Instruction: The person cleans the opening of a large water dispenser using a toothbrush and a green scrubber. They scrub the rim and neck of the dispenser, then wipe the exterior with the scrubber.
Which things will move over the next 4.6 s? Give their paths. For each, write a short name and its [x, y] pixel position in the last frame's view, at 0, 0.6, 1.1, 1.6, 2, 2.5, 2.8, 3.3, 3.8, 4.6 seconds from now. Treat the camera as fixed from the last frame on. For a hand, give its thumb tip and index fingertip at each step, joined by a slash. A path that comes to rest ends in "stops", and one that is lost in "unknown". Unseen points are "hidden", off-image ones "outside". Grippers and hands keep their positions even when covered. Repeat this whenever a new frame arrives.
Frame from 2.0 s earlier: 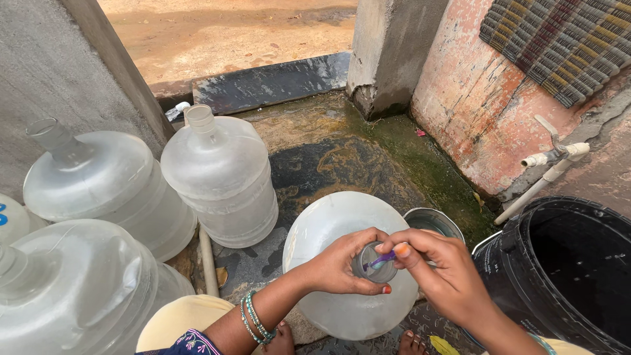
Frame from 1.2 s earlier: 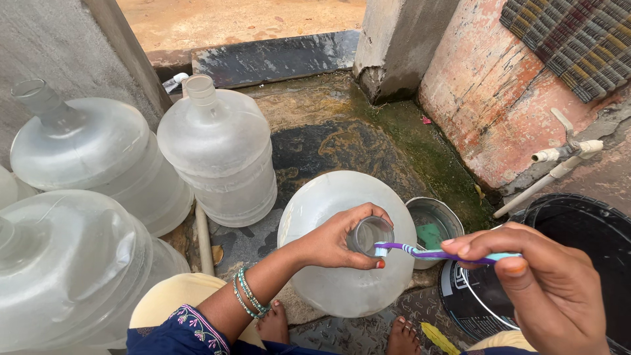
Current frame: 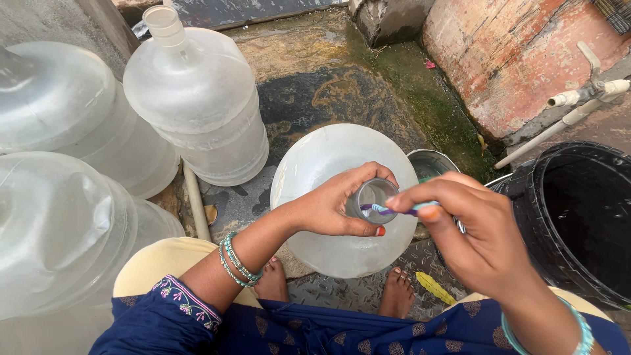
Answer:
purple and teal toothbrush: [396, 209] [384, 209] [382, 226] [394, 194] [392, 173] [384, 214] [386, 194] [386, 227] [388, 209] [458, 232]
large translucent water jug: [344, 201] [343, 202] [349, 213] [343, 203] [331, 192] [343, 209] [352, 198] [348, 215] [352, 211] [355, 209]
left hand: [380, 236]/[394, 189] [379, 240]/[398, 191] [384, 270]/[406, 227] [392, 243]/[404, 191] [385, 215]/[388, 164] [371, 259]/[402, 204] [391, 225]/[391, 171] [359, 262]/[396, 210] [369, 252]/[391, 193] [377, 251]/[400, 193]
right hand: [415, 202]/[400, 200] [391, 205]/[382, 199] [381, 224]/[385, 224] [417, 166]/[398, 178] [440, 154]/[412, 159] [404, 191]/[391, 202] [411, 169]/[396, 175] [399, 210]/[393, 221] [403, 186]/[391, 198] [539, 234]/[493, 233]

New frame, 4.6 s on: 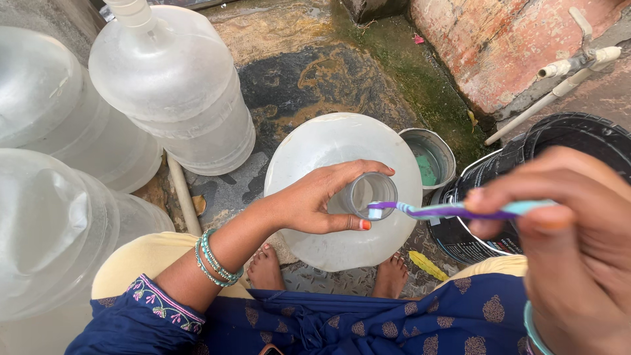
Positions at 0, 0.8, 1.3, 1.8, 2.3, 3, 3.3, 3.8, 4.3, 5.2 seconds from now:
purple and teal toothbrush: [449, 210] [405, 199] [448, 212] [459, 217] [456, 211] [449, 209] [377, 181] [387, 172] [380, 194] [375, 174]
large translucent water jug: [343, 191] [338, 186] [337, 184] [338, 184] [337, 183] [339, 186] [335, 186] [331, 184] [342, 192] [347, 191]
left hand: [367, 233]/[389, 173] [375, 223]/[391, 163] [376, 216]/[389, 159] [373, 211]/[391, 162] [374, 210]/[391, 162] [378, 220]/[396, 171] [376, 220]/[393, 170] [376, 213]/[392, 166] [374, 223]/[384, 163] [374, 209]/[349, 122]
right hand: [534, 208]/[485, 209] [446, 187]/[431, 173] [475, 199]/[460, 179] [494, 221]/[480, 211] [516, 198]/[482, 197] [476, 184]/[453, 185] [390, 160]/[380, 165] [419, 138]/[400, 153] [385, 178]/[382, 184] [386, 155]/[375, 170]

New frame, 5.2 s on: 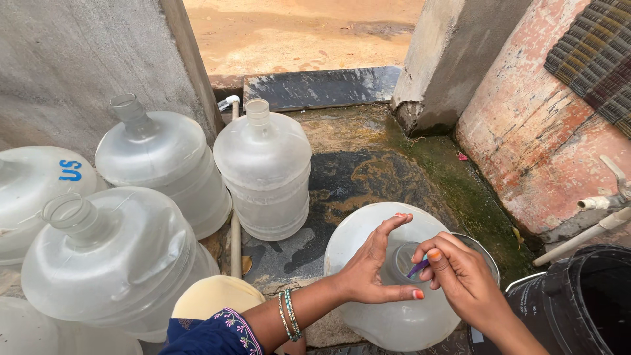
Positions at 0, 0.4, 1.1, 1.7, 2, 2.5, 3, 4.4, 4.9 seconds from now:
purple and teal toothbrush: [419, 266] [420, 252] [419, 279] [466, 289] [413, 274] [424, 279] [439, 269] [465, 283] [429, 270]
large translucent water jug: [392, 276] [392, 274] [379, 275] [379, 270] stops
left hand: [415, 299]/[401, 218] [417, 288]/[413, 239] [400, 322]/[429, 273] [414, 315]/[431, 274] [414, 314]/[430, 273] [415, 316]/[432, 275] [416, 305]/[432, 267] [414, 312]/[432, 272] [414, 316]/[432, 274]
right hand: [430, 251]/[419, 263] [442, 245]/[422, 243] [429, 270]/[422, 270] [519, 283]/[496, 281] [422, 263]/[415, 263] [445, 274]/[435, 269] [478, 258]/[466, 258] [534, 286]/[505, 286] [452, 253]/[441, 260]

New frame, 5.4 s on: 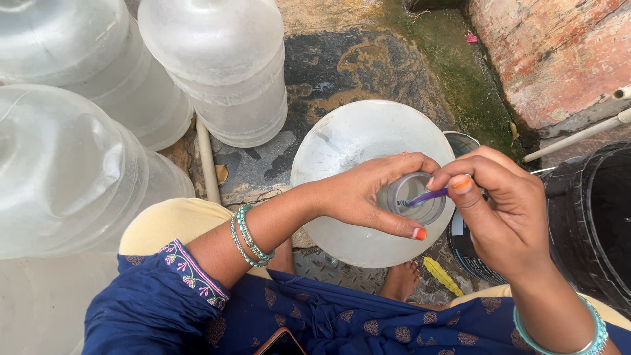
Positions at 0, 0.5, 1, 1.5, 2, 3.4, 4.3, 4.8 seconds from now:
purple and teal toothbrush: [430, 195] [432, 197] [423, 190] [416, 195] [422, 178] [432, 213] [515, 262] outside
large translucent water jug: [373, 183] [373, 185] [375, 181] [373, 188] [368, 177] [384, 193] [384, 184] [376, 167]
left hand: [417, 239]/[444, 187] [420, 242]/[443, 178] [402, 211]/[416, 153] [389, 228]/[428, 177] [414, 206]/[422, 158] [419, 268]/[446, 210] [418, 245]/[439, 197] [405, 205]/[418, 160]
right hand: [446, 167]/[431, 173] [469, 177]/[453, 186] [434, 185]/[421, 161] [428, 195]/[416, 178] [443, 173]/[433, 160] [444, 204]/[438, 206] [575, 297]/[524, 268] outside

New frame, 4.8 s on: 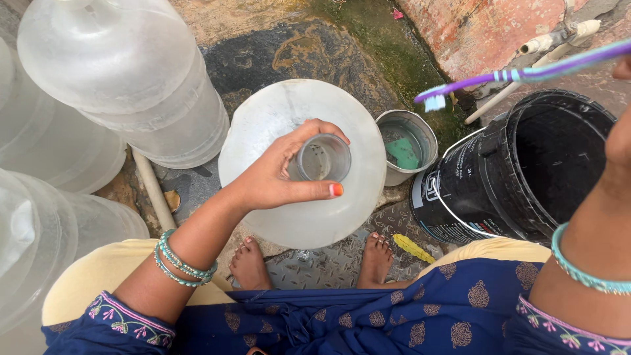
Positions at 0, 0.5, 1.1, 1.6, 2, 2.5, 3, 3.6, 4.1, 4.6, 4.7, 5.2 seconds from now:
purple and teal toothbrush: [523, 75] [399, 119] stops
large translucent water jug: [303, 164] [296, 149] [296, 127] [289, 134] [285, 146] [262, 142] [257, 145] [268, 135] [264, 146] [261, 158] [266, 163] [260, 152]
green scrubber pad: [402, 153] [402, 153] [387, 140] [393, 127] [406, 146] [297, 151] [307, 130] [276, 172] [284, 86] [275, 74] [274, 76] [283, 143]
left hand: [338, 195]/[343, 147] [328, 185]/[333, 137] [319, 170]/[328, 123] [321, 159]/[323, 115] [315, 157]/[318, 114] [285, 120]/[285, 79] [295, 127]/[291, 99] [290, 109]/[276, 81] [262, 106]/[250, 86] [257, 124]/[252, 114] [261, 130]/[258, 120] [249, 115]/[247, 106]
right hand: outside/[588, 49] [427, 94]/[407, 106] [379, 139]/[378, 138] [393, 120]/[388, 115] [405, 134]/[401, 124] [332, 144]/[329, 132] [330, 160]/[328, 151] [264, 213]/[265, 176] [281, 131]/[277, 97] [317, 67]/[292, 78] [315, 57]/[289, 77] [285, 183]/[277, 151]

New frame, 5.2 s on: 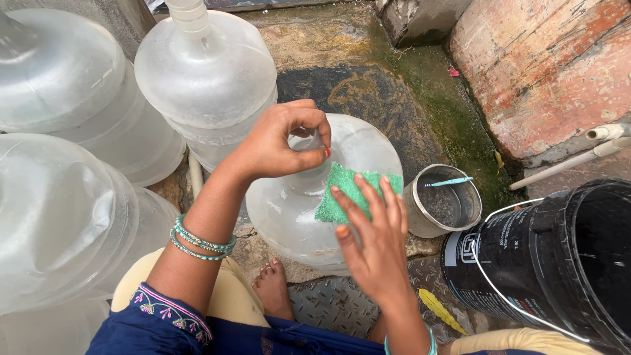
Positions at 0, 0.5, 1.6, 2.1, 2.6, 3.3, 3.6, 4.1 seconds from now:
large translucent water jug: [324, 192] [305, 183] [313, 188] [310, 179] [307, 176] [313, 170] stops
green scrubber pad: [357, 194] [389, 202] [398, 222] [347, 178] [390, 192] [395, 220] [396, 209] [354, 198]
left hand: [322, 156]/[322, 149] [270, 128]/[267, 123] [267, 122]/[263, 119] [257, 114]/[249, 114] [259, 108]/[250, 106] [271, 111]/[262, 109] stops
right hand: [341, 226]/[336, 191] [404, 200]/[394, 202] [433, 213]/[384, 213] [359, 230]/[338, 173] [413, 199]/[397, 185] [413, 211]/[402, 213] [413, 208]/[402, 204] [367, 238]/[366, 190]

